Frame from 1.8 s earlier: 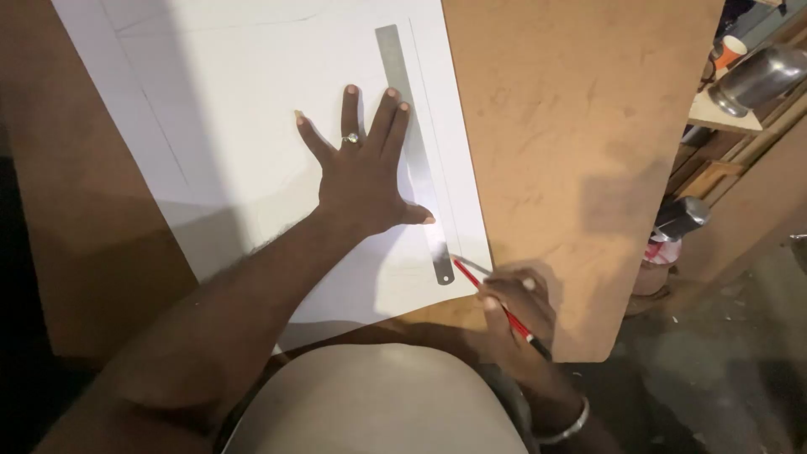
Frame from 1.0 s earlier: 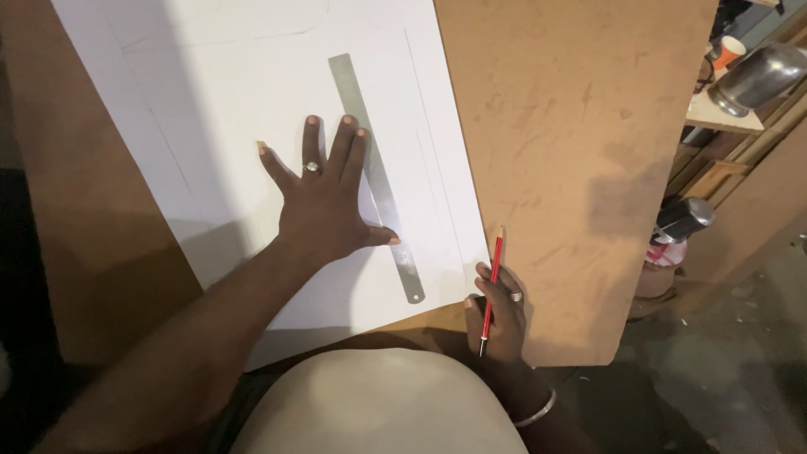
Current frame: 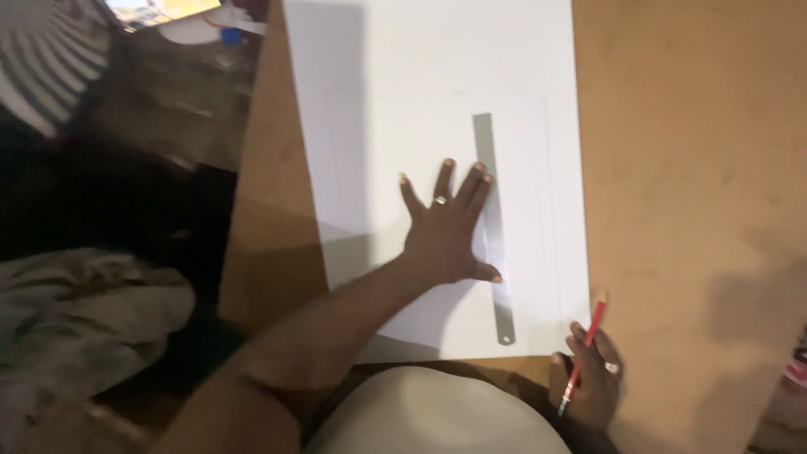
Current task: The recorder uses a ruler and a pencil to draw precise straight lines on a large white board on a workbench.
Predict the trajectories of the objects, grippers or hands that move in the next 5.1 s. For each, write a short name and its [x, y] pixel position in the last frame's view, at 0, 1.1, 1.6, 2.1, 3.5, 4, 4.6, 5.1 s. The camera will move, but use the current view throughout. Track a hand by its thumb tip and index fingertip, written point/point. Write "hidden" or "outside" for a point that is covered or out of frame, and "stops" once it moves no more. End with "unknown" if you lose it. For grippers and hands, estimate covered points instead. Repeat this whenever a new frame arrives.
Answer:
steel ruler: [494, 228] [494, 232] [496, 227] [497, 223] [530, 217] stops
red pencil: [584, 353] [583, 353] [587, 354] [589, 353] [592, 333] stops
left hand: [493, 285]/[482, 179] [494, 288]/[483, 181] [497, 287]/[483, 183] [498, 286]/[485, 179] [530, 284]/[520, 172] stops
right hand: [559, 355]/[571, 341] [556, 355]/[571, 339] [560, 358]/[572, 343] [564, 357]/[574, 341] [553, 337]/[575, 319] stops

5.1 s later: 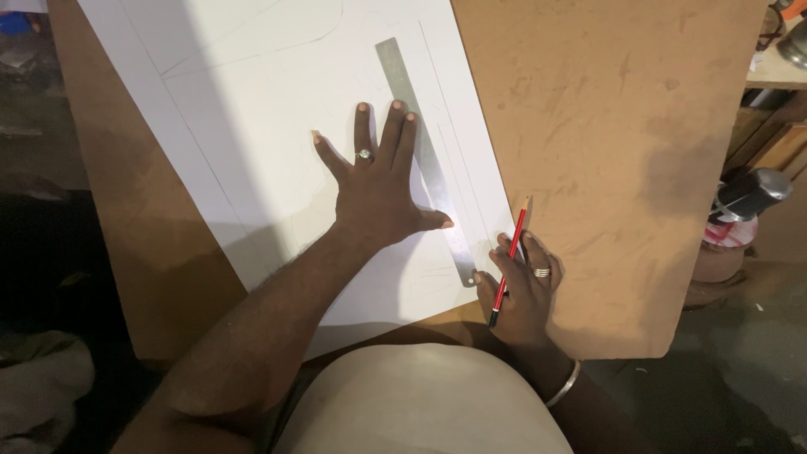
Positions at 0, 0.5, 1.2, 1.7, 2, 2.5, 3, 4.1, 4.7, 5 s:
steel ruler: [426, 163] [427, 162] [428, 164] [427, 163] [428, 164] [428, 162] [426, 164] [390, 190] [422, 166] [423, 166]
red pencil: [509, 262] [509, 263] [510, 264] [520, 277] [505, 274] [493, 259] [514, 255] [515, 269] stops
left hand: [444, 231]/[404, 118] [444, 231]/[405, 119] [444, 230]/[405, 119] [444, 230]/[405, 118] [444, 231]/[403, 118] [445, 230]/[404, 119] [443, 230]/[404, 118] [410, 254]/[364, 150] [438, 234]/[399, 122] [439, 232]/[398, 122]
right hand: [478, 272]/[494, 253] [480, 272]/[494, 254] [477, 272]/[494, 253] [501, 285]/[506, 258] [495, 273]/[490, 254] [484, 261]/[481, 238] [496, 250]/[492, 233] [496, 274]/[501, 257] stops

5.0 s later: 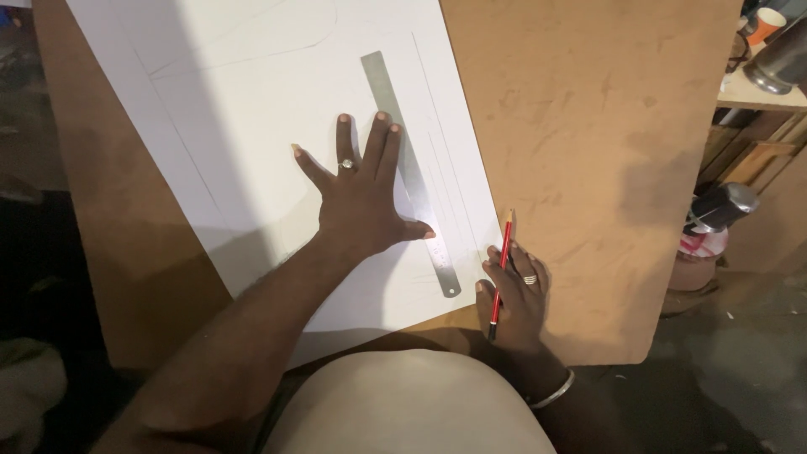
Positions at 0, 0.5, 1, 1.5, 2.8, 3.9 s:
red pencil: [501, 276] [502, 276] [501, 275] [501, 276] [482, 286] [489, 280]
right hand: [483, 283]/[487, 266] [484, 282]/[488, 265] [484, 282]/[487, 265] [483, 282]/[486, 265] [471, 288]/[468, 262] [472, 281]/[472, 254]

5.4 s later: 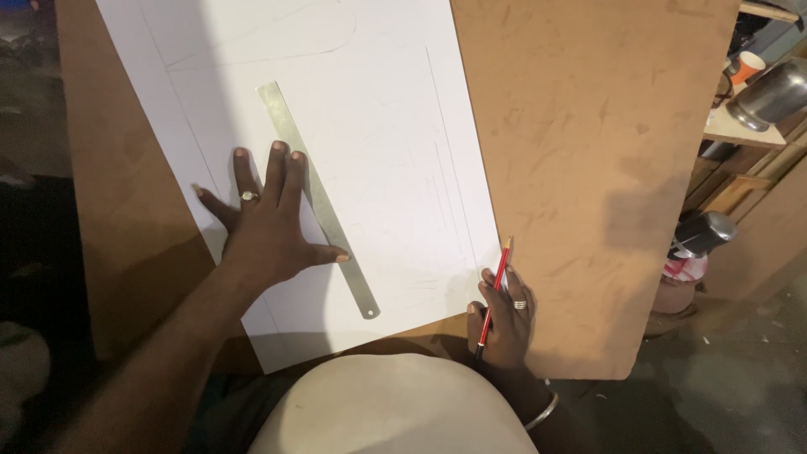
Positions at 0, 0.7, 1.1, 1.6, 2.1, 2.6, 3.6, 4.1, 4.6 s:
steel ruler: [319, 201] [318, 201] [319, 200] [320, 201] [320, 203] [320, 207] [332, 225] stops
red pencil: [494, 300] [494, 300] [494, 300] [493, 301] [493, 302] [515, 296] [506, 325] [508, 319] [515, 285]
large white board: [300, 91] [300, 91] [300, 91] [300, 91] [300, 91] [298, 91] [345, 88] [345, 84] [346, 80]
left hand: [343, 263]/[291, 158] [343, 263]/[291, 158] [343, 262]/[292, 158] [343, 265]/[292, 160] [344, 263]/[292, 161] [341, 266]/[292, 160] [341, 284]/[316, 174] stops
right hand: [475, 303]/[482, 285] [474, 304]/[482, 285] [474, 304]/[481, 284] [474, 305]/[481, 285] [474, 305]/[481, 286] [489, 298]/[498, 274] [487, 322]/[501, 310] [485, 323]/[499, 302] [493, 288]/[504, 267]

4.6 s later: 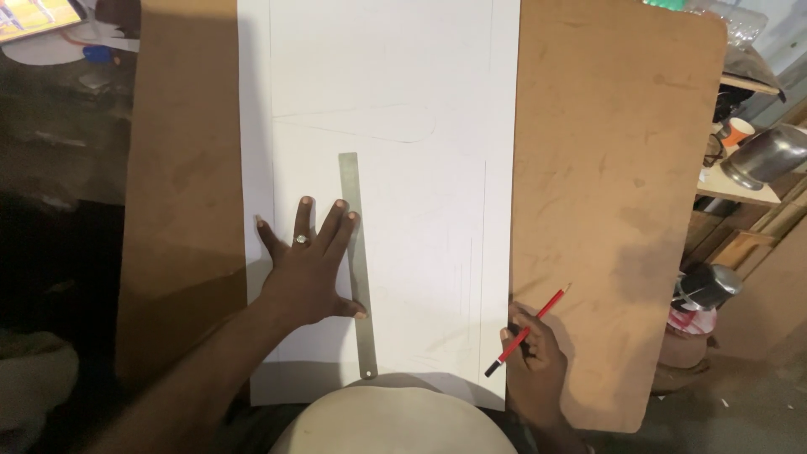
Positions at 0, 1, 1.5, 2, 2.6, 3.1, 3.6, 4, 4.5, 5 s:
steel ruler: [358, 265] [452, 127] [449, 140] stops
red pencil: [527, 330] [477, 275] [471, 273] [469, 272] [470, 272] [471, 273] [470, 273] [470, 273] [470, 273] [498, 268]
large white board: [378, 141] [353, 165] stops
left hand: [361, 320]/[348, 218] [447, 192]/[444, 80] stops
right hand: [506, 333]/[517, 313] [461, 281]/[468, 266] [457, 281]/[459, 268] [457, 278]/[459, 266] [457, 277]/[458, 265] [458, 277]/[460, 266] [458, 278]/[460, 266] [458, 278]/[460, 266] [458, 278]/[459, 266] [489, 270]/[489, 239]

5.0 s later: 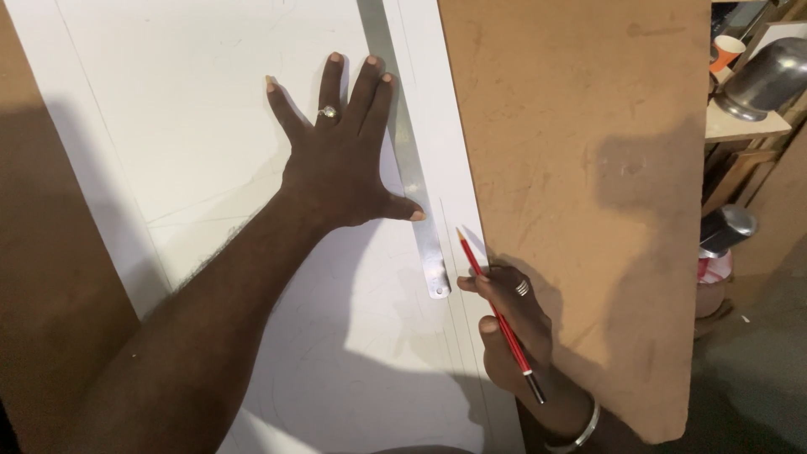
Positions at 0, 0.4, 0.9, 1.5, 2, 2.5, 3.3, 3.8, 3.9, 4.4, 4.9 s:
steel ruler: [402, 144] [403, 143] [405, 143] [406, 144] [397, 152] [368, 162] [390, 154] stops
red pencil: [501, 314] [492, 305] [473, 264] [466, 197] [513, 345] [499, 346] [456, 319] [452, 322] [452, 322] [452, 321] [474, 300]
left hand: [413, 221]/[380, 79] [415, 220]/[382, 77] [417, 220]/[381, 74] [416, 218]/[381, 67] [404, 223]/[375, 71] [381, 235]/[342, 85] [403, 225]/[366, 78] stops
right hand: [488, 319]/[479, 275] [477, 302]/[474, 270] [460, 261]/[455, 231] [450, 199]/[443, 167] [500, 339]/[492, 312] [477, 342]/[481, 323] [439, 324]/[434, 301] [435, 325]/[431, 303] [434, 325]/[431, 303] [433, 324]/[431, 302] [452, 301]/[451, 264]

